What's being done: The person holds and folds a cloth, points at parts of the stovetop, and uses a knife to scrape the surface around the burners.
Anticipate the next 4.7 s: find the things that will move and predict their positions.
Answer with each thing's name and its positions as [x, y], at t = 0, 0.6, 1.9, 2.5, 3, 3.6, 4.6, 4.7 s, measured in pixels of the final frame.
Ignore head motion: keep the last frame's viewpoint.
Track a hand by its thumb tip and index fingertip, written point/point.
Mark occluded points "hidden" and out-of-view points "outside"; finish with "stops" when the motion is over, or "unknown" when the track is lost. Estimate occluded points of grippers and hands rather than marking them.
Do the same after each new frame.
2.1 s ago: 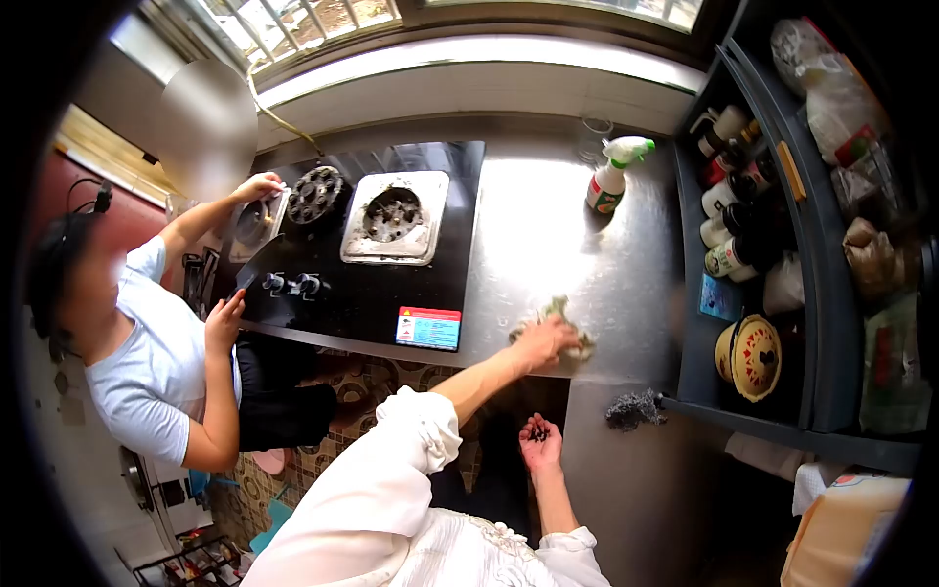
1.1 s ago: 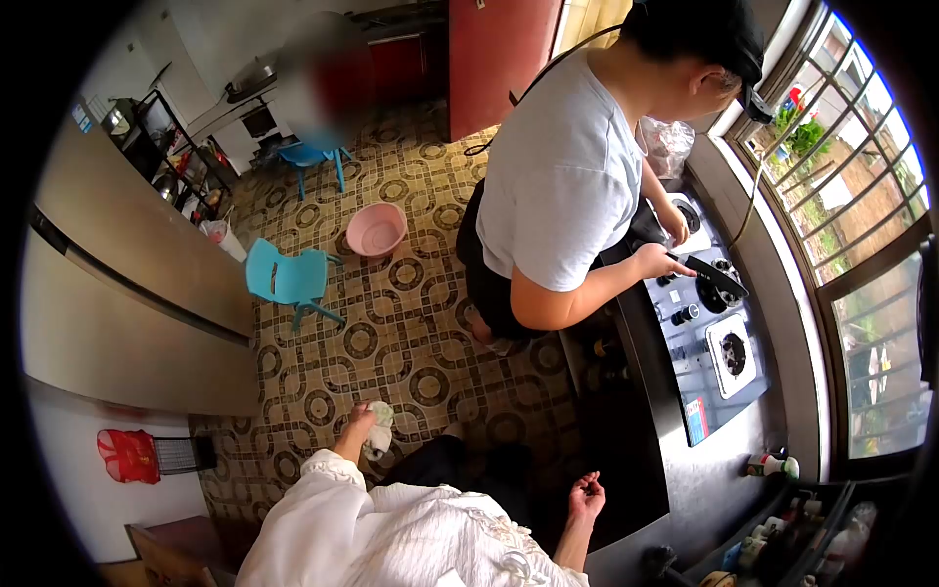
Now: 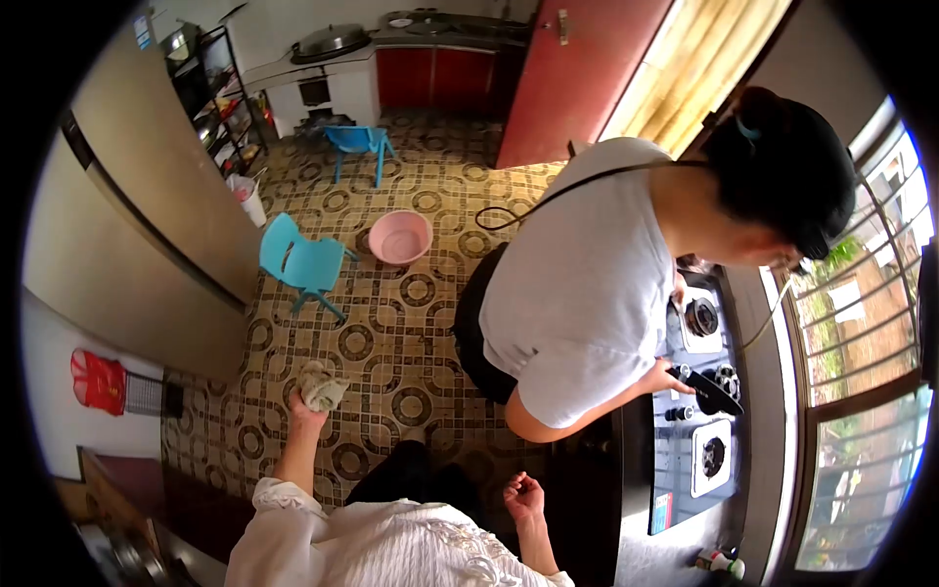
green and white cloth: [320, 387] [257, 306] [390, 159] [418, 147] [437, 139] [449, 139] [398, 306] [370, 355]
small dark debris bits: [519, 489] [400, 319] [565, 162] hidden hidden hidden hidden hidden
left hand: [297, 382]/[311, 374] [245, 301]/[256, 298] [390, 147]/[398, 150] [419, 135]/[427, 140] [437, 126]/[444, 134] [447, 126]/[453, 137] [420, 305]/[408, 320] [386, 358]/[373, 371]
right hand: [524, 476]/[523, 473] [406, 308]/[400, 304] [577, 162]/[581, 156] [758, 177]/[757, 172] [734, 176]/[737, 188] [671, 127]/[670, 128] [402, 327]/[412, 321] [367, 376]/[382, 366]

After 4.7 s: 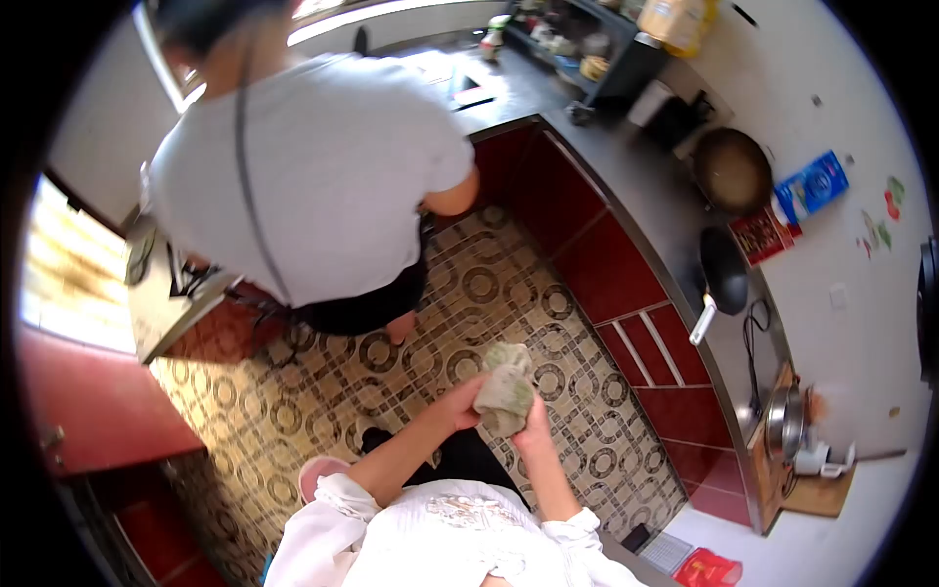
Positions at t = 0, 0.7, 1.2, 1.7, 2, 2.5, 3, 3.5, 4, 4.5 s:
green and white cloth: [505, 389] [636, 326] [599, 193] [556, 129] [543, 93] [501, 59] [436, 83] [453, 95] [433, 84] [409, 73]
left hand: [497, 372]/[514, 375] [617, 285]/[618, 290] [567, 182]/[571, 187] [520, 126]/[522, 132] [522, 79]/[521, 91] [494, 56]/[485, 53] [451, 92]/[436, 84] [441, 95]/[429, 97] [453, 90]/[428, 84] [385, 66]/[378, 67]
right hand: [526, 375]/[503, 373] [681, 340]/[667, 327] [634, 174]/[617, 170] [577, 102]/[563, 106] [541, 86]/[534, 86] [512, 61]/[511, 58] [465, 93]/[453, 86] [460, 92]/[441, 95] [462, 86]/[449, 81] [436, 78]/[423, 78]

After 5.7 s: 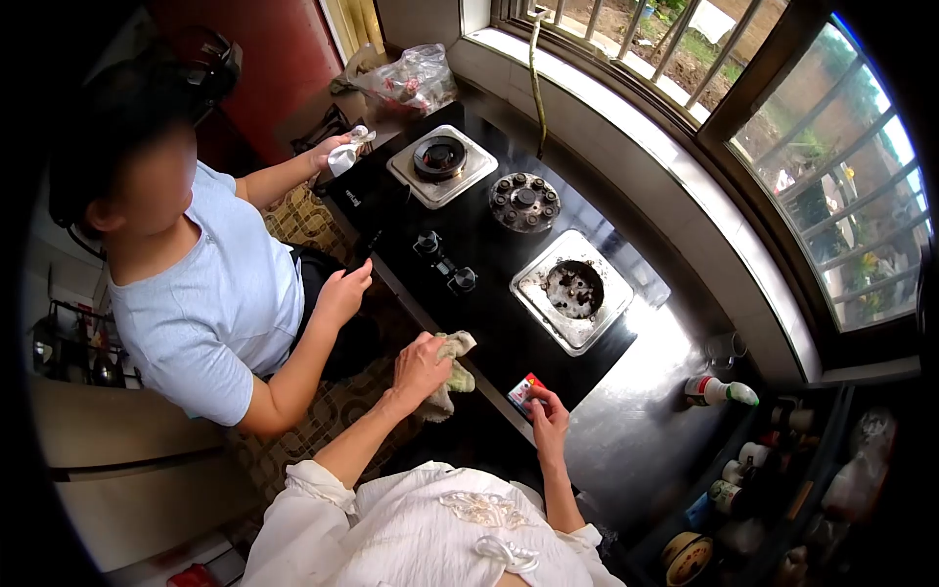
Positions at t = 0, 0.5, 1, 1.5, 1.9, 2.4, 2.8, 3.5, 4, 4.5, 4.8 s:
green and white cloth: [450, 370] [440, 282] [405, 311] [493, 362] [490, 318] [477, 345] [507, 328] [490, 348] [497, 310] [491, 345] [502, 350]
left hand: [445, 358]/[444, 342] [429, 291]/[440, 266] [394, 293]/[393, 273] [484, 360]/[497, 330] [489, 309]/[485, 273] [462, 344]/[469, 311] [496, 315]/[501, 285] [500, 341]/[519, 318] [531, 299]/[544, 281] [517, 359]/[534, 336] [522, 363]/[536, 340]
right hand: [533, 400]/[531, 389] [531, 399]/[529, 389] [534, 393]/[529, 390] [535, 394]/[530, 391] [536, 395]/[529, 392] [536, 394]/[530, 392] [537, 392]/[530, 390] [555, 396]/[563, 383] [560, 377]/[572, 359] stops

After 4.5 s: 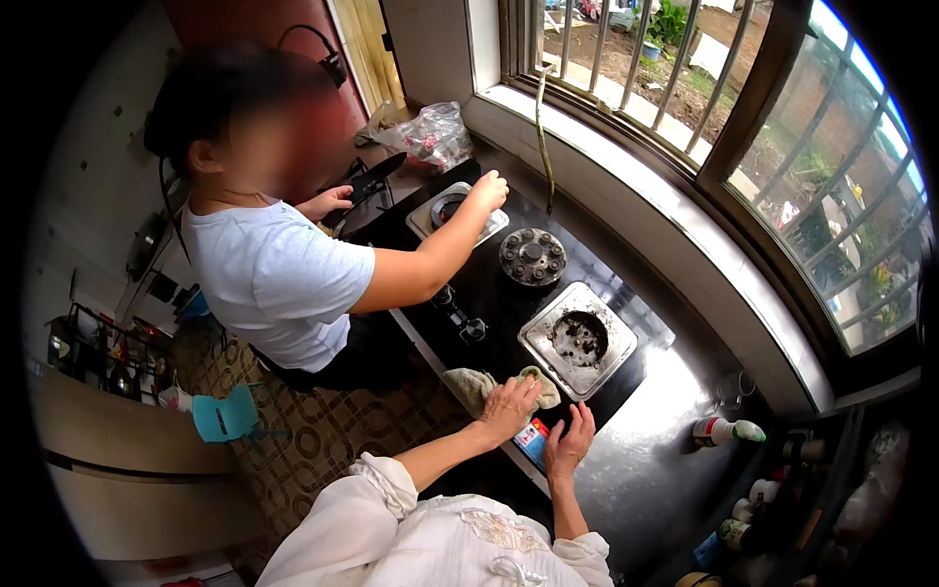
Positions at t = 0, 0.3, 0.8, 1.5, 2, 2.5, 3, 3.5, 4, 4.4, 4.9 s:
green and white cloth: [499, 390] [508, 395] [511, 401] [511, 401] [511, 401] [511, 401] [569, 449] [644, 447] stops
black kitchen knife: [370, 179] [370, 179] hidden hidden [408, 199] [531, 251] [487, 389] [502, 384] [518, 398] [525, 405] [519, 386]
left hand: [523, 404]/[539, 382] [527, 408]/[540, 386] [530, 268]/[514, 221] [399, 212]/[383, 181] [398, 295]/[419, 272] [473, 290]/[478, 282] [480, 403]/[480, 374] [490, 398]/[495, 366] [506, 417]/[516, 385] [504, 418]/[521, 389] [501, 397]/[519, 366]
right hand: [563, 421]/[573, 406] [560, 421]/[575, 406] [563, 421]/[578, 407] [563, 422]/[577, 406] [566, 419]/[578, 404] [527, 411]/[559, 384] [593, 448]/[598, 434] [657, 449]/[673, 446] [523, 411]/[528, 391] [543, 419]/[547, 403] [561, 413]/[567, 396]

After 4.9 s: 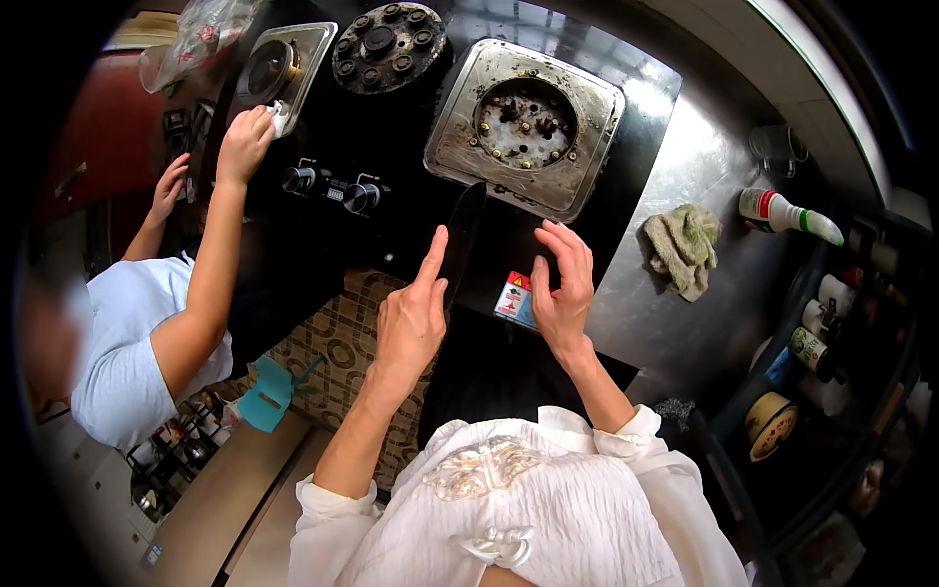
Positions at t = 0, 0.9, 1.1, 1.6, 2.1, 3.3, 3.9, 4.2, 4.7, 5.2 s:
black kitchen knife: [462, 244] [462, 246] [474, 248] [478, 249] [478, 251] [506, 261] [490, 259] [495, 260] [526, 274] [501, 263]
left hand: [440, 283]/[440, 226] [445, 286]/[440, 227] [452, 287]/[446, 228] [456, 290]/[454, 230] [460, 293]/[456, 232] [486, 304]/[483, 248] [483, 299]/[471, 245] [484, 300]/[476, 246] [505, 311]/[501, 256] [490, 303]/[483, 249]
right hand: [544, 259]/[542, 233] [522, 267]/[519, 242] [522, 266]/[518, 243] [525, 267]/[522, 247] [528, 266]/[526, 245] [550, 267]/[560, 237] [553, 268]/[563, 237] unknown

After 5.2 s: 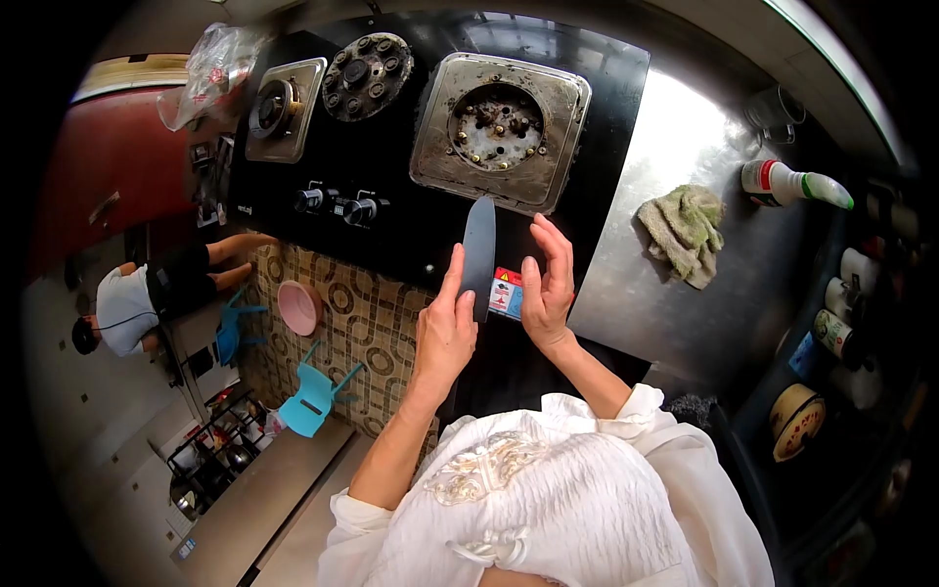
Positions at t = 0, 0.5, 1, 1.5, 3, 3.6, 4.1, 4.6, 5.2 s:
black kitchen knife: [478, 260] [484, 259] [452, 254] [481, 257] [545, 274] [555, 279] [465, 245] [485, 257] [472, 254]
left hand: [471, 298]/[461, 248] [473, 299]/[463, 248] [451, 290]/[427, 244] [468, 235]/[428, 205] [537, 246]/[496, 201] [544, 253]/[503, 207] [455, 214]/[423, 175] [481, 233]/[457, 184] [470, 226]/[450, 179]
right hand: [529, 260]/[537, 229] [529, 260]/[534, 229] [515, 272]/[515, 246] [493, 330]/[484, 333] [561, 358]/[546, 357] [565, 361]/[550, 362] [476, 323]/[469, 323] [483, 341]/[473, 343] [460, 337]/[453, 340]

